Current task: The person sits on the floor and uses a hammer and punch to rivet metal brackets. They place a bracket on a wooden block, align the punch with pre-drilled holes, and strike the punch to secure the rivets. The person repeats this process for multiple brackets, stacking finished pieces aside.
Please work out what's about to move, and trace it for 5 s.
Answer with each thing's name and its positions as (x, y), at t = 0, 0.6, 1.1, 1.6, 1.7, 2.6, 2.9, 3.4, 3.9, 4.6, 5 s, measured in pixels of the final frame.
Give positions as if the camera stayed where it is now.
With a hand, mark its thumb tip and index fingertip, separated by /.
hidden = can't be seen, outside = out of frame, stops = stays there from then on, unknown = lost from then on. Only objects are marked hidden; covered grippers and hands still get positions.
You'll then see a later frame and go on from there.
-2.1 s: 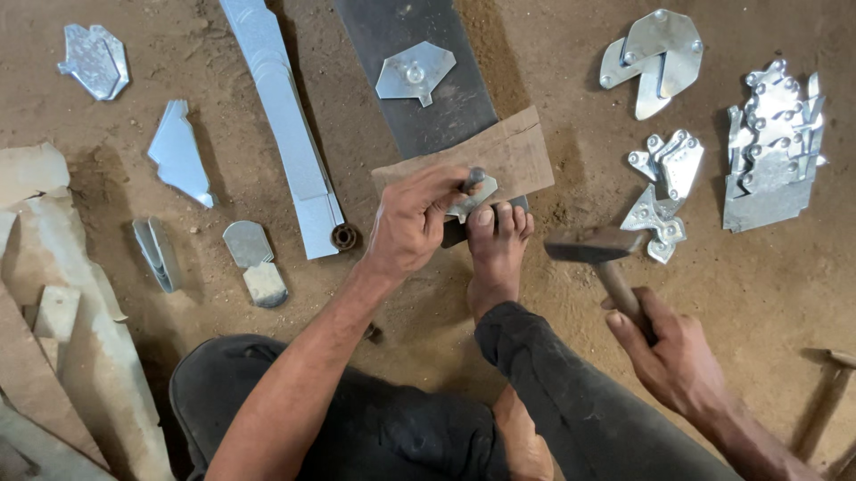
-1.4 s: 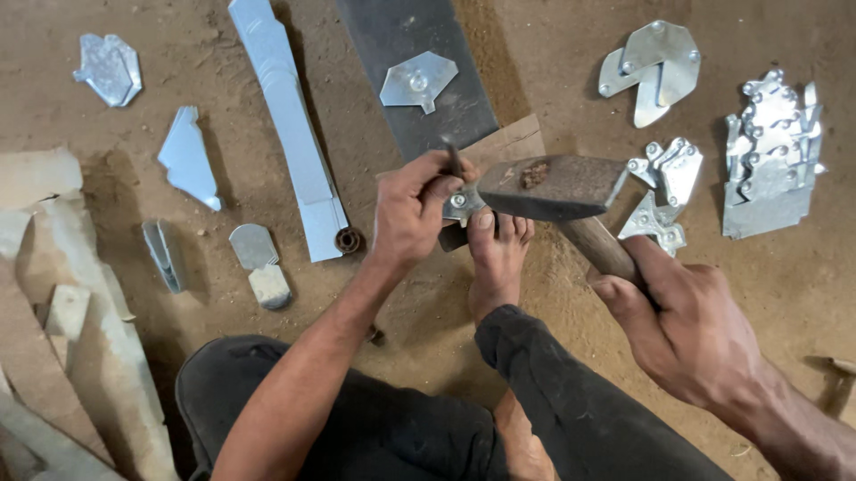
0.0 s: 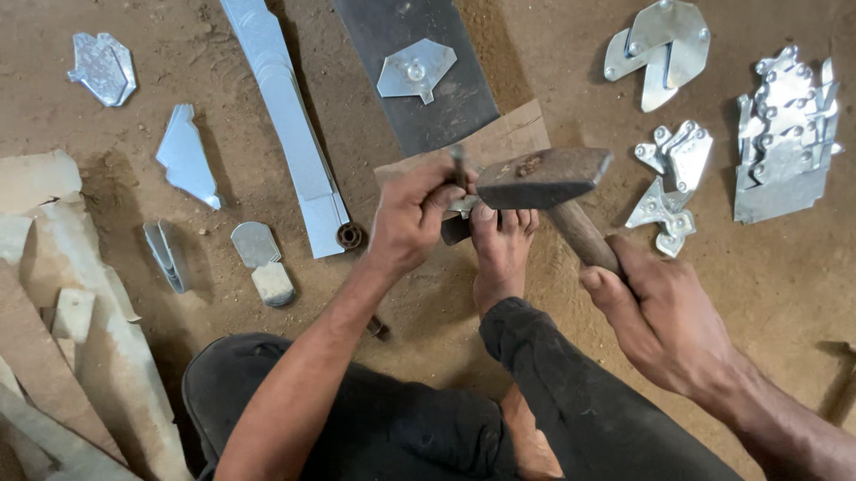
wooden-handled hammer: (568, 214) (588, 240) (587, 318) (580, 321) (578, 312) stops
steel punch: (459, 167) (465, 173) (483, 173) (396, 5) (403, 6) (400, 245) (380, 241) (382, 246) (366, 254) (371, 255) (386, 258)
small tabbed metal bracket: (463, 206) (464, 194) (431, 128) (401, 67) (405, 72) (684, 163) (677, 166) (622, 173) (570, 143) stops
small tabbed metal bracket: (416, 71) (416, 71) (416, 71) (413, 67) (419, 72) (686, 166) (678, 169) (622, 176) (573, 144) stops
triangular riveted metal brackets: (687, 155) (687, 155) (687, 155) (687, 155) (687, 155) (687, 155) (687, 155) (687, 155) (734, 159) (718, 156) (745, 120)
left hand: (454, 185)/(471, 176) (443, 181)/(461, 170) (466, 194)/(454, 183) (399, 88)/(374, 45) (400, 84)/(380, 40) (445, 264)/(426, 258) (424, 259)/(401, 259) (425, 262)/(406, 262) (407, 268)/(380, 276) (412, 270)/(390, 276) (424, 273)/(411, 269)
right hand: (598, 279)/(611, 290) (611, 286)/(615, 286) (596, 337)/(600, 316) (578, 331)/(593, 324) (577, 315)/(593, 296) (688, 162)/(706, 154) (693, 165)/(703, 161) (633, 172)/(645, 161) (683, 150)/(702, 148) (657, 144)/(674, 139) (693, 106)/(717, 104)

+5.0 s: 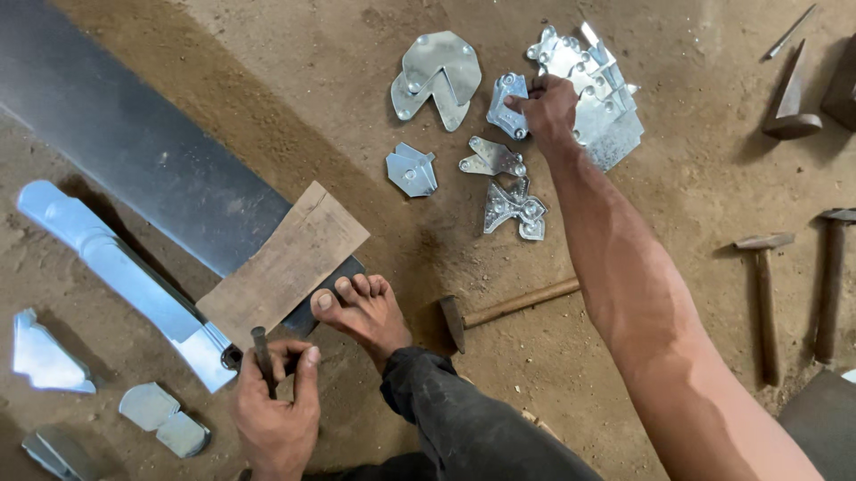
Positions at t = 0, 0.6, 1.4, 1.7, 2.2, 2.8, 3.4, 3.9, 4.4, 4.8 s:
wooden-handled hammer: (506, 307) (506, 307) (506, 307) (506, 307) (506, 307) (506, 307) (506, 307) (506, 307) (512, 302) (513, 267)
steel punch: (263, 359) (280, 359) (279, 364) (284, 357) (276, 361) (277, 306) (199, 195) (133, 250) (286, 251) (313, 267)
flat wooden block: (285, 265) (285, 265) (285, 265) (285, 265) (285, 265) (293, 255) (243, 174) (209, 168) stops
large V-shaped metal bracket: (441, 56) (441, 56) (441, 56) (441, 56) (441, 56) (434, 55) (398, 74) (309, 237) (298, 233) (296, 230)
left hand: (311, 354)/(295, 358) (325, 354)/(310, 364) (321, 359)/(310, 362) (326, 350)/(313, 356) (320, 355)/(305, 364) (320, 321)/(264, 290) (272, 231)/(196, 198) (200, 246)/(177, 234) (299, 268)/(306, 258) (307, 275)/(308, 255)
right hand: (500, 94)/(519, 83) (516, 96)/(529, 82) (568, 115)/(566, 96) (568, 111)/(574, 85) (522, 100)/(533, 62) (435, 58)/(470, 7) (408, 93)/(402, 81) (358, 283)/(332, 278) (479, 319)/(478, 290) (508, 317)/(516, 314)

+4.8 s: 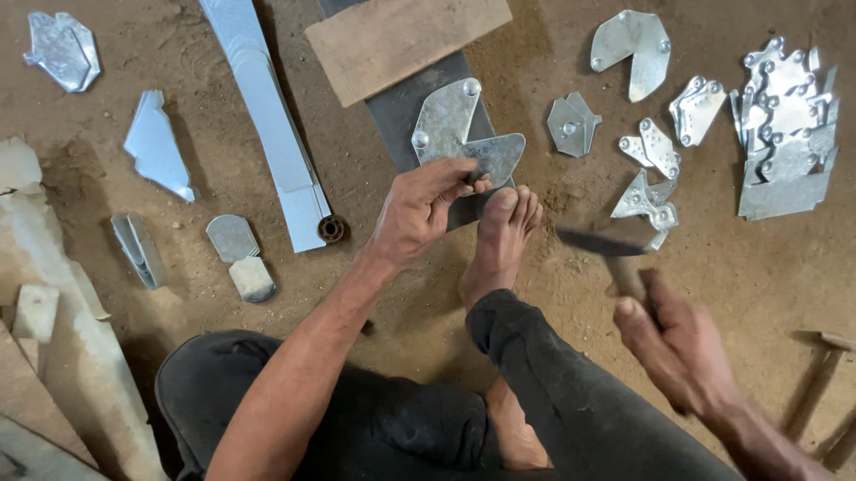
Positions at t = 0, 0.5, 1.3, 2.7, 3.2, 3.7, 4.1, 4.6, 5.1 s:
wooden-handled hammer: (619, 265) (690, 211) (586, 296) (613, 222) (725, 169) (598, 278) (591, 298) stops
steel punch: (472, 178) (480, 175) (441, 170) (471, 168) (470, 167) (380, 95) (469, 204) (468, 123) (439, 133)
large V-shaped metal bracket: (455, 134) (454, 129) (454, 127) (463, 125) (465, 127) (466, 137) (454, 132) (469, 148) (451, 137)
left hand: (461, 183)/(475, 164) (455, 186)/(479, 165) (448, 215)/(429, 152) (456, 178)/(468, 168) (453, 180)/(468, 168) (413, 145)/(419, 118) (463, 208)/(453, 181) (464, 177)/(455, 108) (438, 172)/(410, 136)
right hand: (627, 309)/(625, 309) (584, 261)/(594, 247) (588, 320)/(596, 321) (598, 254)/(596, 259) (660, 234)/(622, 225) (601, 307)/(611, 315) (586, 320)/(601, 340) (586, 316)/(599, 331) (584, 317)/(599, 329)

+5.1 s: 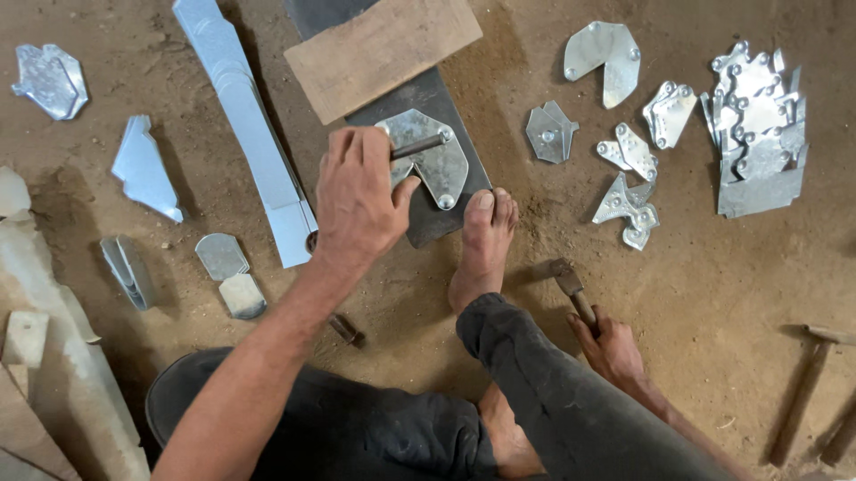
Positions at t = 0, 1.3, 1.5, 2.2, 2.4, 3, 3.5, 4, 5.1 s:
wooden-handled hammer: (579, 299) (606, 212) (637, 168) (562, 327) stops
steel punch: (417, 147) (462, 184) (463, 183) (361, 156) (349, 142) (373, 171) (394, 196) (385, 201) (382, 196)
large V-shaped metal bracket: (431, 150) (409, 142) (409, 141) (421, 145) (420, 138) (428, 139) (444, 163) (432, 171) (432, 172)
left hand: (419, 184)/(389, 151) (452, 191)/(462, 173) (454, 190)/(465, 174) (412, 197)/(362, 149) (399, 174)/(347, 128) (480, 207)/(426, 162) (459, 233)/(414, 202) (446, 237)/(413, 166) (442, 235)/(407, 192)
right hand: (573, 320)/(590, 332) (607, 267)/(601, 282) (559, 240)/(566, 205) (557, 258)/(566, 246) (470, 152)/(482, 121) (465, 149)/(468, 126) (440, 221)/(456, 169) (433, 213)/(448, 139) (446, 203)/(452, 139)

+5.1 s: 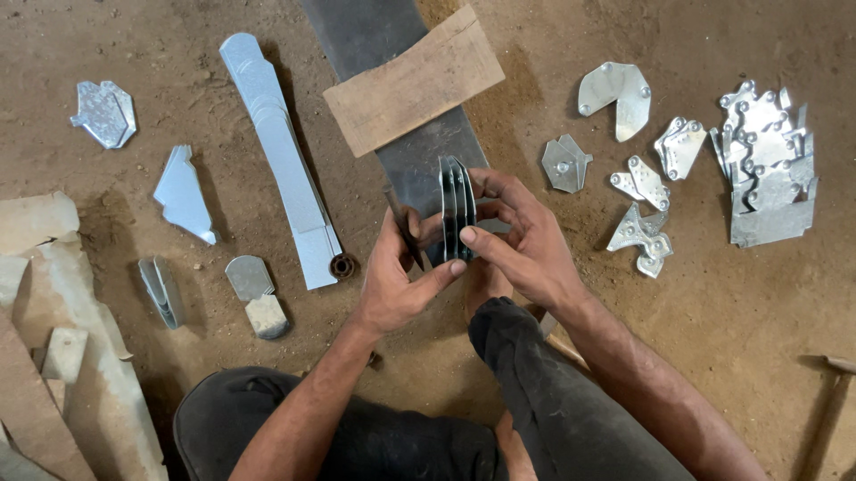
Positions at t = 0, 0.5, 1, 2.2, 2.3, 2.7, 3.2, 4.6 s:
wooden-handled hammer: (562, 347) (562, 347) (562, 347) (562, 347) (562, 347) (562, 347) (562, 347) (554, 230)
steel punch: (404, 227) (404, 231) (393, 235) (401, 242) (403, 244) (389, 245) (350, 223) (473, 216)
large V-shaped metal bracket: (455, 208) (467, 205) (596, 87) (525, 113) (512, 118) (513, 128) stops
large V-shaped metal bracket: (617, 88) (617, 88) (617, 88) (617, 88) (617, 88) (617, 88) (616, 77) (448, 174)
left hand: (460, 266)/(428, 223) (458, 265)/(427, 229) (447, 278)/(410, 235) (458, 268)/(424, 245) (457, 269)/(425, 253) (439, 256)/(407, 255) (389, 228)/(375, 240) (472, 215)/(485, 199)
right hand: (466, 236)/(471, 176) (486, 228)/(487, 180) (606, 122)/(610, 109) (524, 142)/(529, 114) (506, 159)/(511, 128) (607, 102)/(633, 79) (633, 85)/(637, 77) (570, 278)/(582, 282)

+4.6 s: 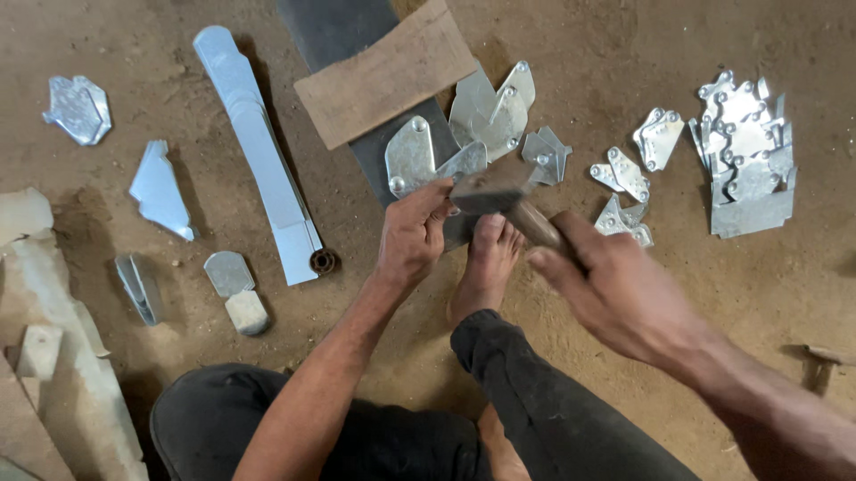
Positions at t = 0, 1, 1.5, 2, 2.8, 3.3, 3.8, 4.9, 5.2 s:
wooden-handled hammer: (522, 214) (562, 320) (567, 310) (567, 239) (575, 316) (579, 322) (578, 312) (571, 285) (575, 359)
steel punch: (449, 204) (418, 198) (374, 133) (445, 185) (397, 174) (408, 189) (451, 179) (444, 204) (344, 174)
left hand: (448, 203)/(460, 187) (430, 233)/(407, 175) (416, 174)/(405, 151) (440, 195)/(450, 186) (402, 198)/(413, 188) (421, 203)/(432, 201) (449, 203)/(461, 195) (431, 218)/(447, 204) (390, 201)/(378, 191)
right hand: (541, 264)/(556, 268) (561, 342)/(572, 343) (568, 335)/(582, 352) (570, 276)/(569, 280) (570, 338)/(585, 363) (572, 341)/(586, 357) (574, 337)/(584, 356) (572, 315)/(584, 299) (557, 289)/(564, 267)

